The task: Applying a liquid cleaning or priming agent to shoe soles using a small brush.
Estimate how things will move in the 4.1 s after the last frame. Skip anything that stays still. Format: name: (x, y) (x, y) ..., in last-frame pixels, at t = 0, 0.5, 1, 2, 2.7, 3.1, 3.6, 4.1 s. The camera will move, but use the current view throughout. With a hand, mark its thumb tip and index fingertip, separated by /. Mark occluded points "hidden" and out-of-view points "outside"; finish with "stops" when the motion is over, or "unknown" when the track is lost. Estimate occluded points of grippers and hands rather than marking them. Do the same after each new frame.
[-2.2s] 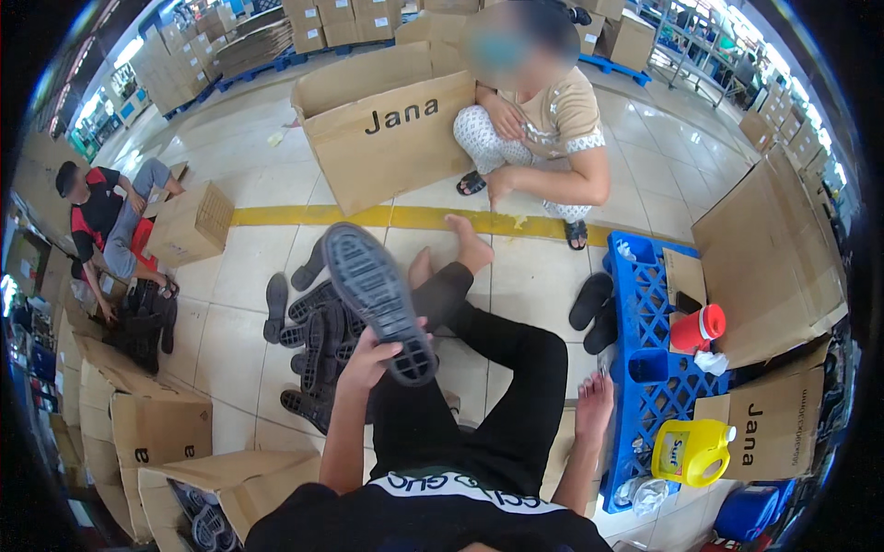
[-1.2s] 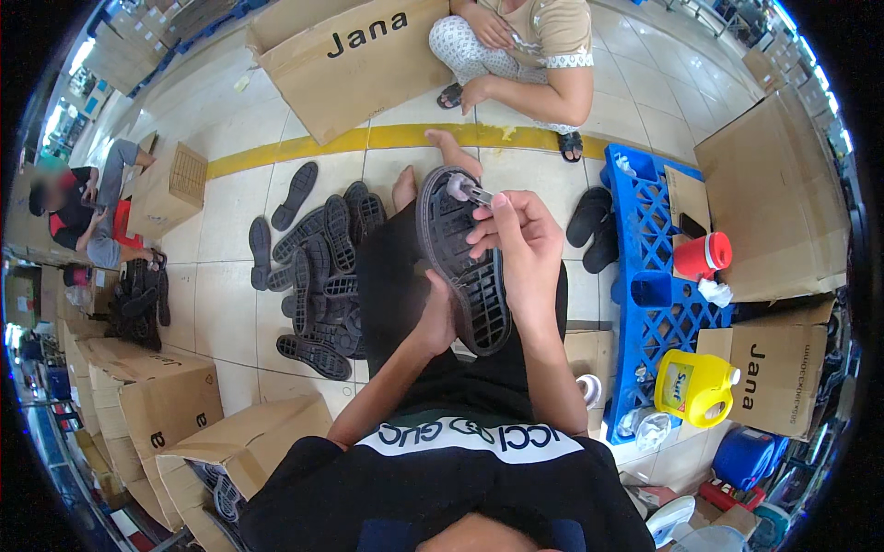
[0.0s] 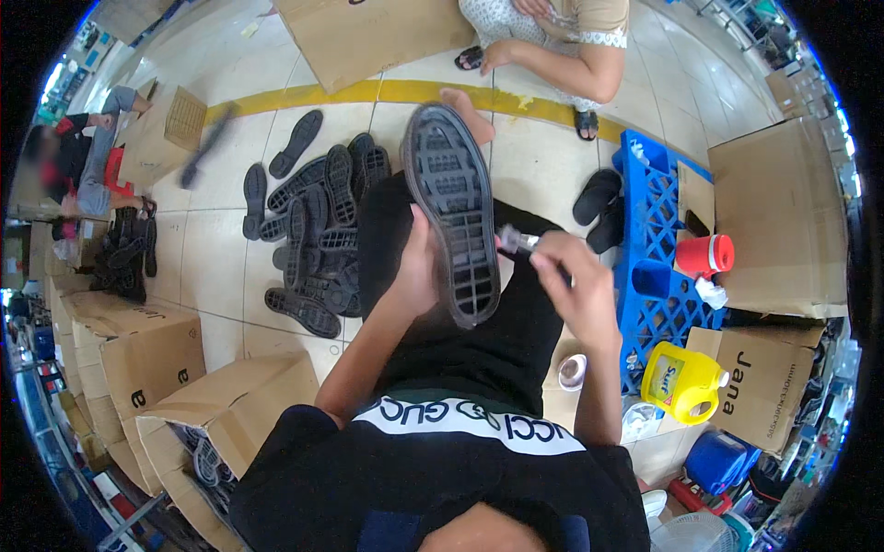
black rubber shoe sole: (453, 215) (485, 237) (465, 214) (453, 200) (450, 201) (476, 211) (493, 149) (493, 149)
small metal swab brush: (519, 241) (488, 139) (494, 229) (466, 260) (495, 300) (537, 292) (559, 309) (543, 293)
left hand: (405, 204)/(483, 211) (441, 226)/(506, 246) (423, 209)/(480, 212) (411, 200)/(481, 205) (414, 190)/(486, 199) (474, 184)/(510, 197) (481, 173)/(484, 181) (324, 217)/(318, 212)
right hand: (539, 262)/(546, 250) (514, 167)/(512, 147) (510, 250)/(515, 239) (496, 296)/(483, 278) (521, 326)/(518, 310) (547, 316)/(550, 306) (560, 321)/(564, 319) (559, 307)/(555, 305)

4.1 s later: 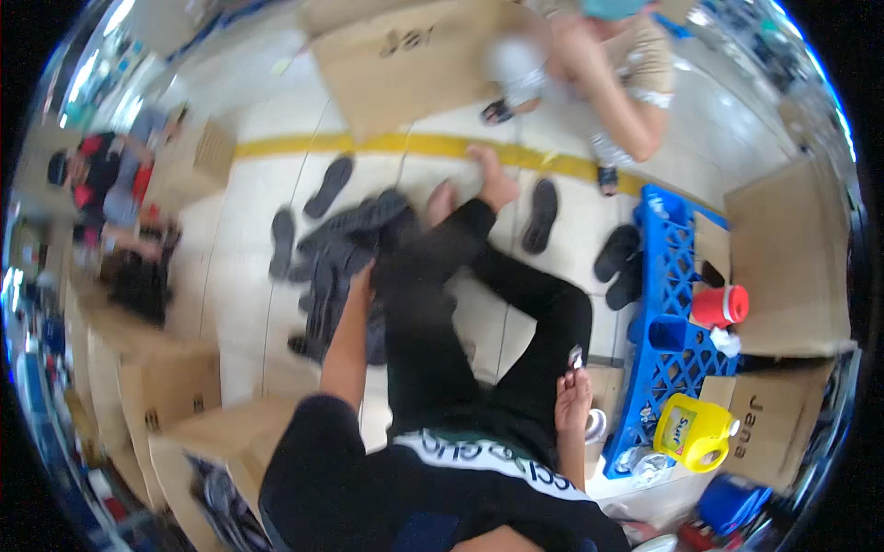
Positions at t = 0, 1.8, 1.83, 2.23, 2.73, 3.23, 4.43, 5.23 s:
black rubber shoe sole: hidden (501, 336) (499, 335) (486, 328) (416, 315) (460, 306) (552, 325) (517, 305)
small metal swab brush: (576, 360) (593, 441) (593, 442) (594, 451) (610, 456) (634, 365) (574, 261) (559, 305)
left hand: (379, 268)/(373, 261) (467, 310)/(435, 275) (466, 309)/(433, 273) (463, 308)/(432, 270) (374, 297)/(378, 288) (393, 294)/(460, 290) (500, 323)/(551, 314) (459, 275)/(534, 279)
right hand: (590, 374)/(585, 372) (594, 442)/(594, 444) (596, 445)/(595, 447) (600, 460)/(598, 463) (612, 461)/(611, 463) (639, 380)/(632, 377) (596, 274)/(586, 274) (570, 328)/(578, 318)

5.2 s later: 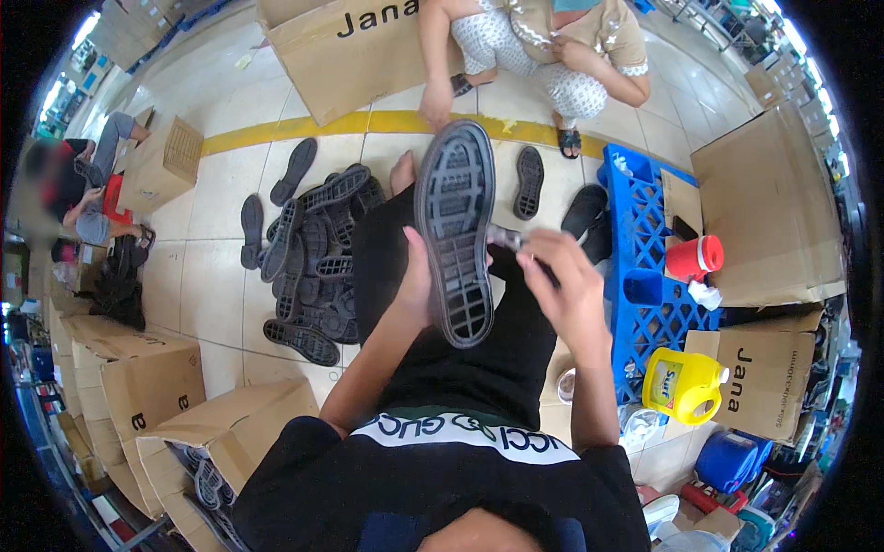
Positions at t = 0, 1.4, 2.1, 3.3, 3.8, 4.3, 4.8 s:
black rubber shoe sole: (457, 232) (440, 205) (436, 209) (490, 164) (523, 162) stops
small metal swab brush: (507, 239) (480, 307) (467, 303) (539, 308) (544, 309) (570, 387) (563, 387)
left hand: (395, 225)/(477, 222) (385, 203)/(456, 191) (377, 204)/(456, 201) (464, 165)/(481, 178) (347, 251)/(345, 238) (335, 247)/(319, 241) (275, 258)/(270, 260)
right hand: (523, 262)/(530, 250) (500, 321)/(505, 311) (502, 331)/(489, 316) (543, 322)/(539, 321) (549, 321)/(545, 319) (572, 385)/(566, 386) (564, 388)/(565, 391)

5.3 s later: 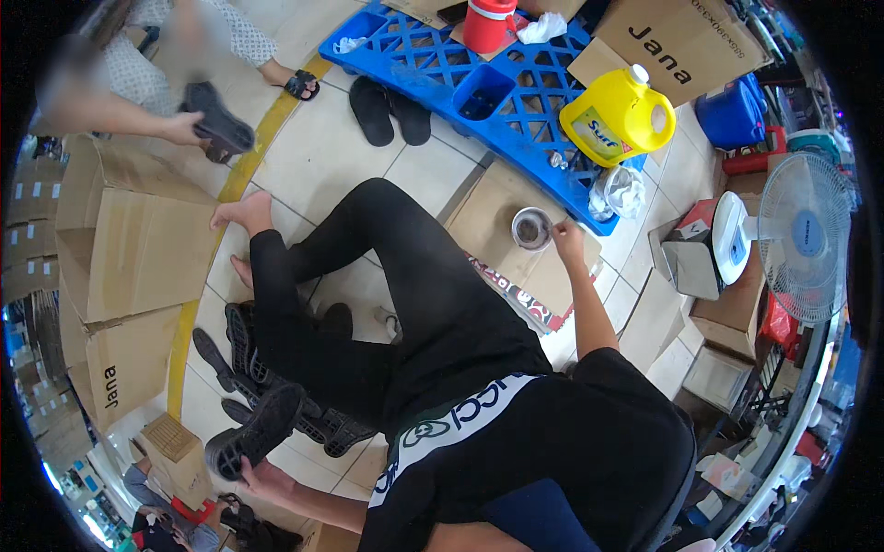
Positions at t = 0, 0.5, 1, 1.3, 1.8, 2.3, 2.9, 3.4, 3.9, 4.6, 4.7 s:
black rubber shoe sole: (256, 431) (307, 397) (323, 398) (304, 403) (254, 321) (273, 318) (279, 314) (255, 328) (261, 318) (269, 303) (261, 303)
small metal swab brush: (548, 229) (548, 240) (560, 235) (508, 231) (289, 227) (176, 330) (250, 373) (292, 353) (179, 318) (276, 323) (292, 329)
left hand: (240, 461)/(223, 452) (309, 441)/(313, 433) (348, 426)/(335, 410) (320, 431)/(307, 403) (270, 361)/(260, 322) (256, 378)/(275, 319) (252, 369)/(277, 324) (236, 377)/(248, 324) unknown
right hand: (549, 227)/(553, 228) (562, 239)/(565, 242) (569, 238)/(572, 241) (559, 219)/(563, 222) (311, 211)/(311, 226) (183, 315)/(193, 321) (261, 363)/(255, 357) (309, 346)/(300, 337) (205, 305)/(188, 306) (304, 316)/(287, 312) (320, 320)/(307, 319)

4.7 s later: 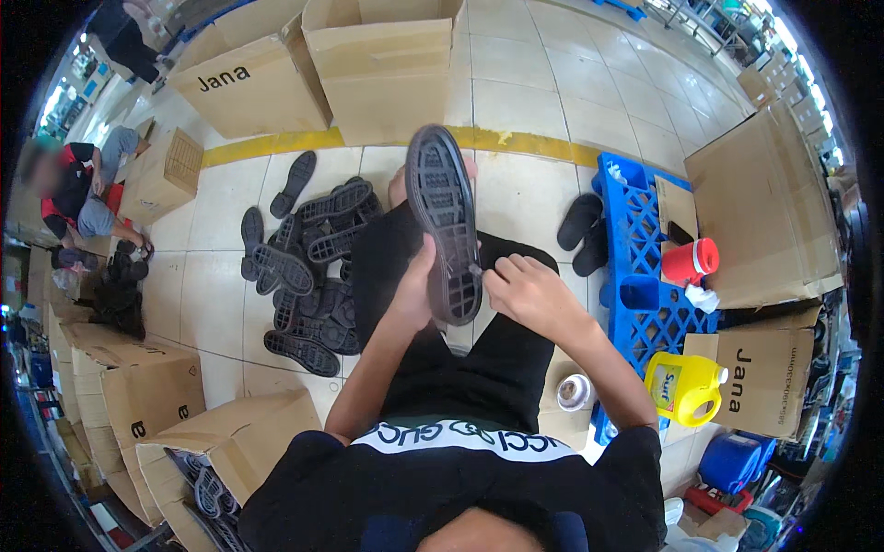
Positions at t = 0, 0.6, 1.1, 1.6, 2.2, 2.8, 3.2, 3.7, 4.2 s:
black rubber shoe sole: (445, 225) (439, 226) (422, 223) (436, 226) (481, 225) (499, 182) stops
small metal swab brush: (477, 270) (456, 242) (462, 316) (476, 298) (535, 309) (544, 325) (547, 277) (551, 261) (554, 260)
left hand: (426, 232)/(467, 235) (413, 235)/(458, 231) (396, 229)/(450, 222) (413, 227)/(465, 226) (469, 215)/(506, 226) (445, 253)/(447, 259) (334, 267)/(317, 265) (350, 335)/(332, 342) (350, 334)/(332, 342)
right hand: (498, 290)/(500, 281) (477, 270)/(477, 254) (493, 337)/(481, 322) (504, 329)/(495, 314) (546, 335)/(548, 324) (548, 332)/(538, 327) (562, 281)/(549, 281) (561, 267)/(547, 264) (562, 267)/(549, 262)

